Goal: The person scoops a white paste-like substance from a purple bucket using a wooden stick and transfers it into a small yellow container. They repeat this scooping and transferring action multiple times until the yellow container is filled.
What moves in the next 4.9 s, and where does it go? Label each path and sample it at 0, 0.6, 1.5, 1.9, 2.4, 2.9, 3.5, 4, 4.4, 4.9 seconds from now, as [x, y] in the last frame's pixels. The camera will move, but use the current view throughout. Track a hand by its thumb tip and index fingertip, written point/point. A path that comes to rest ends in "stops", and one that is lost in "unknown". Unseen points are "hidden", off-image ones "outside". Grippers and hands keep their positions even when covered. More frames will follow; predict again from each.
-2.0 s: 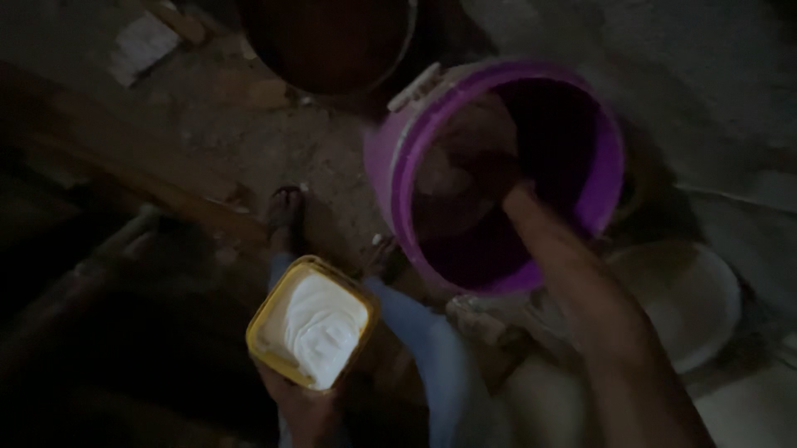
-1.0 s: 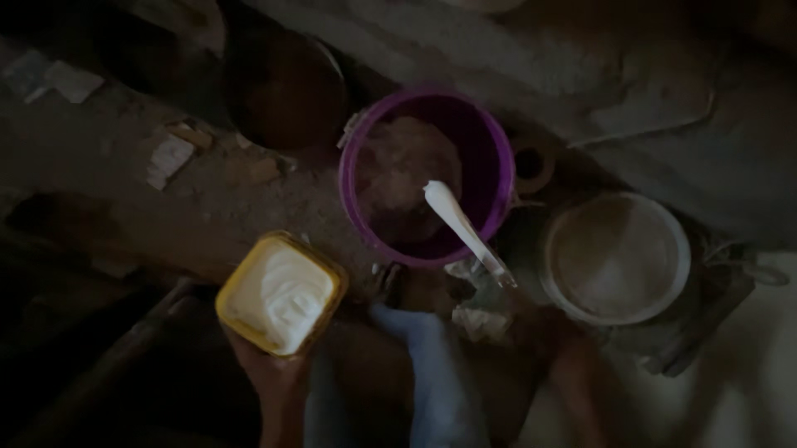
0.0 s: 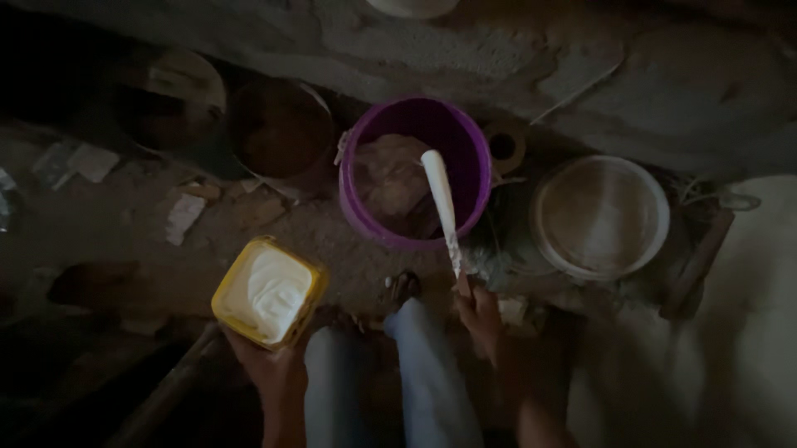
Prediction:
small yellow container: [269, 294] [240, 298] [167, 301] [113, 276] [98, 92] outside outside outside outside outside
wooden stick: [450, 236] [462, 237] [465, 229] [479, 197] [587, 53] outside [324, 42] [463, 167] [539, 191] [658, 190]
left hand: [299, 313]/[243, 289] [286, 335]/[209, 287] [246, 345]/[126, 305] [190, 334]/[73, 277] [178, 194]/[37, 64] outside outside [235, 28]/outside [241, 21]/outside [287, 7]/outside
right hand: [457, 294]/[455, 290] [478, 295]/[496, 282] [479, 281]/[473, 284] [510, 268]/[531, 251] [558, 258]/[521, 266] [381, 208]/[406, 88] [493, 314]/[500, 212] [684, 420]/[691, 320] outside/[788, 351] outside

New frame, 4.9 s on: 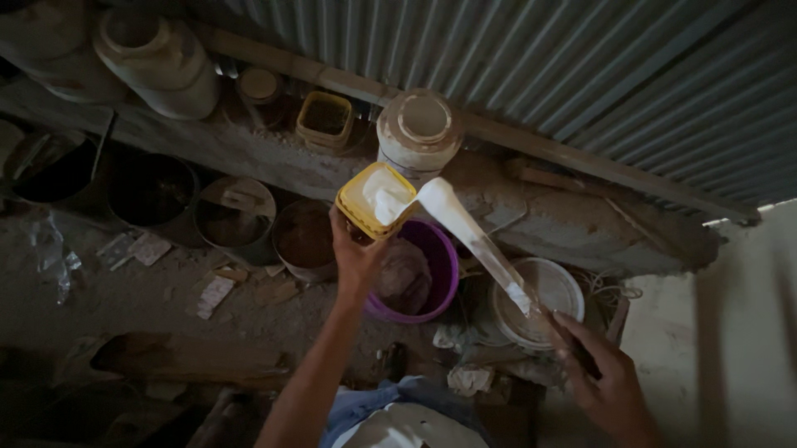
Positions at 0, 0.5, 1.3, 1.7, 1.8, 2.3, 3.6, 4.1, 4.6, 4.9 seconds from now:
small yellow container: [375, 202] [386, 210] [384, 206] [380, 203] [380, 204] [381, 203] [390, 212] [371, 202] [376, 206] [378, 209]
wooden stick: [503, 271] [469, 264] [429, 243] [457, 274] [464, 278] [493, 285] [422, 223] [451, 274] [474, 288] [486, 289]
left hand: [397, 227]/[350, 193] [402, 235]/[361, 199] [404, 231]/[359, 194] [402, 229]/[354, 194] [402, 229]/[355, 194] [402, 229]/[356, 194] [409, 237]/[368, 197] [393, 229]/[345, 193] [396, 233]/[350, 198] [399, 234]/[351, 200]
right hand: [559, 349]/[562, 316] [491, 319]/[468, 308] [455, 306]/[461, 289] [502, 343]/[505, 318] [510, 349]/[515, 325] [532, 358]/[540, 328] [436, 286]/[441, 268] [491, 337]/[497, 312] [535, 358]/[541, 326] [537, 362]/[536, 328]

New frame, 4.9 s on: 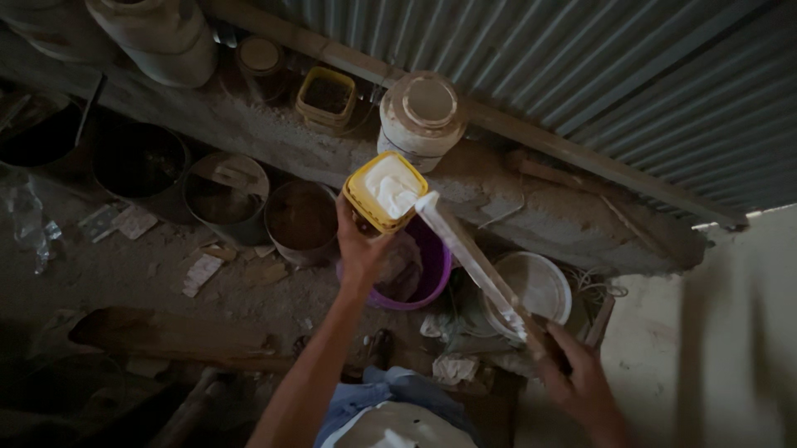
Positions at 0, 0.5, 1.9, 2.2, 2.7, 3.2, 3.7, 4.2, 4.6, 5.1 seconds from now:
small yellow container: [385, 193] [394, 198] [385, 190] [382, 190] [379, 190] [395, 201] [399, 183] [398, 173] [395, 175] [392, 171]
wooden stick: [488, 279] [459, 255] [453, 269] [457, 274] [469, 278] [463, 228] [444, 158] [431, 171] [444, 206] [476, 251]
left hand: [405, 220]/[357, 183] [411, 227]/[370, 187] [405, 218]/[358, 179] [402, 219]/[354, 180] [401, 219]/[354, 184] [407, 231]/[364, 189] [416, 209]/[374, 163] [425, 201]/[378, 156] [420, 202]/[373, 156] [415, 196]/[367, 153]
right hand: [537, 352]/[537, 319] [477, 314]/[455, 298] [486, 329]/[491, 304] [494, 336]/[499, 313] [512, 339]/[515, 315] [487, 302]/[477, 292] [467, 251]/[472, 221] [456, 245]/[469, 226] [474, 278]/[484, 257] [518, 323]/[525, 298]

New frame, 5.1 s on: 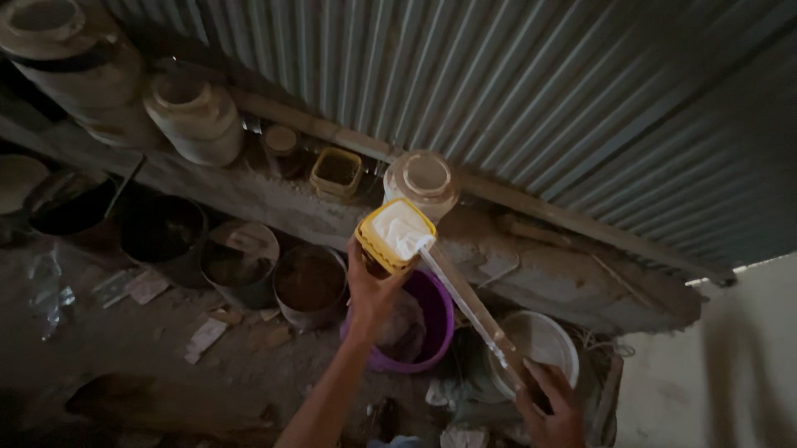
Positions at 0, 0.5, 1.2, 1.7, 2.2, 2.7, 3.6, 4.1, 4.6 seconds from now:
small yellow container: [395, 238] [400, 243] [396, 243] [393, 243] [394, 244] [401, 251] [388, 242] [384, 238] [378, 247]
wooden stick: [477, 314] [488, 324] [450, 311] [473, 343] [482, 351] [502, 307] [521, 315] [513, 305] [515, 311]
left hand: [416, 260]/[373, 223] [418, 266]/[381, 231] [415, 270]/[375, 233] [409, 269]/[370, 232] [412, 270]/[370, 231] [414, 279]/[373, 237] [409, 267]/[363, 227] [400, 264]/[364, 230] [402, 268]/[361, 235]
right hand: [523, 387]/[528, 361] [512, 386]/[509, 358] [482, 365]/[466, 350] [515, 396]/[499, 400] [527, 405]/[511, 397] [531, 368]/[534, 346] [588, 383]/[596, 350] [586, 377]/[579, 343] [583, 369]/[580, 332]

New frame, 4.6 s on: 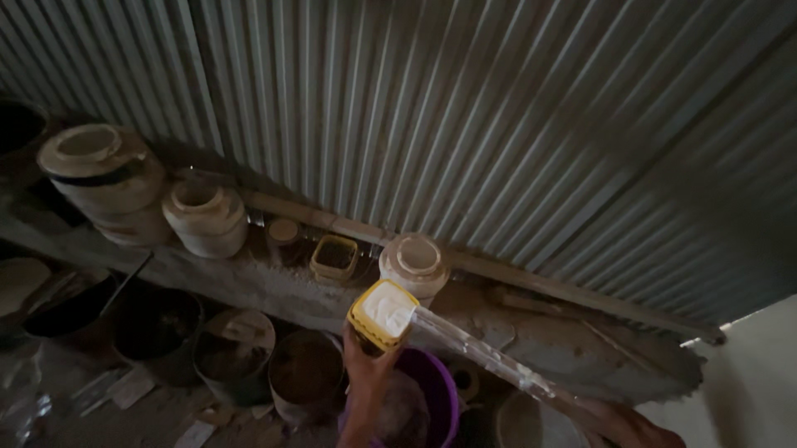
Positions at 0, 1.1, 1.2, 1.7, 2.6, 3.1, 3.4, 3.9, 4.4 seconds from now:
small yellow container: [382, 315] [388, 315] [389, 314] [396, 318] [398, 331] [384, 346] [369, 363] [350, 402] outside
wooden stick: [513, 372] [524, 379] [524, 377] [538, 388] [536, 396] [497, 412] outside [438, 441] [400, 424]
left hand: [405, 334]/[366, 304] [409, 333]/[366, 303] [409, 333]/[367, 304] [412, 343]/[371, 307] [413, 358]/[377, 318] [397, 370]/[365, 335] [388, 388]/[352, 356] [364, 425]/[332, 400] outside
right hand: [584, 428]/[576, 389] outside/[588, 404] outside/[593, 404] outside/[616, 414] outside/[600, 426] outside outside outside outside

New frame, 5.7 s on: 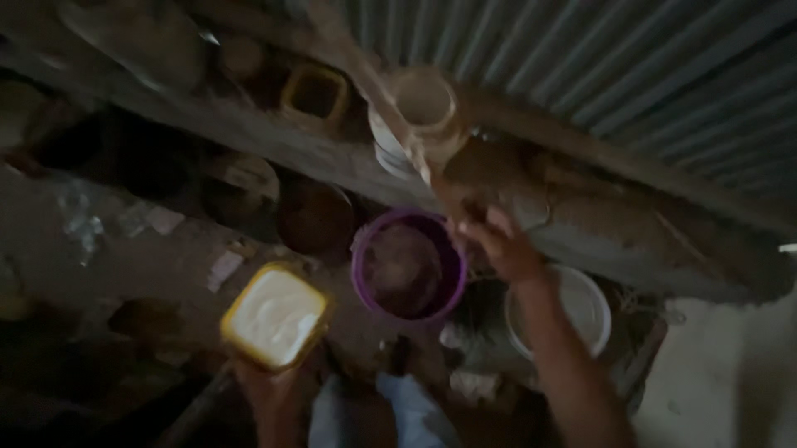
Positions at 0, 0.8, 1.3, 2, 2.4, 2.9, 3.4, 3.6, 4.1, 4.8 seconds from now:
small yellow container: [275, 317] [290, 220] [299, 239] [301, 238] [272, 218] [288, 209] [329, 210] [319, 213] [306, 203] [311, 206]
wooden stick: [396, 124] [375, 160] [304, 164] [361, 221] [439, 267] [498, 264] [377, 146] [366, 168] [429, 233] [501, 235]
left hand: [306, 359]/[258, 335] [310, 262]/[260, 195] [281, 300]/[291, 201] [278, 289]/[292, 188] [240, 282]/[258, 179] [266, 265]/[277, 177] [305, 259]/[320, 173] [296, 266]/[310, 171] [283, 255]/[295, 167] [293, 256]/[303, 170]
right hand: [459, 222]/[450, 225] [389, 296]/[401, 253] [391, 288]/[395, 251] [450, 313]/[452, 275] [505, 330]/[505, 294] [553, 359]/[561, 312] [429, 270]/[421, 251] [432, 270]/[426, 242] [487, 299]/[482, 274] [542, 331]/[539, 299]

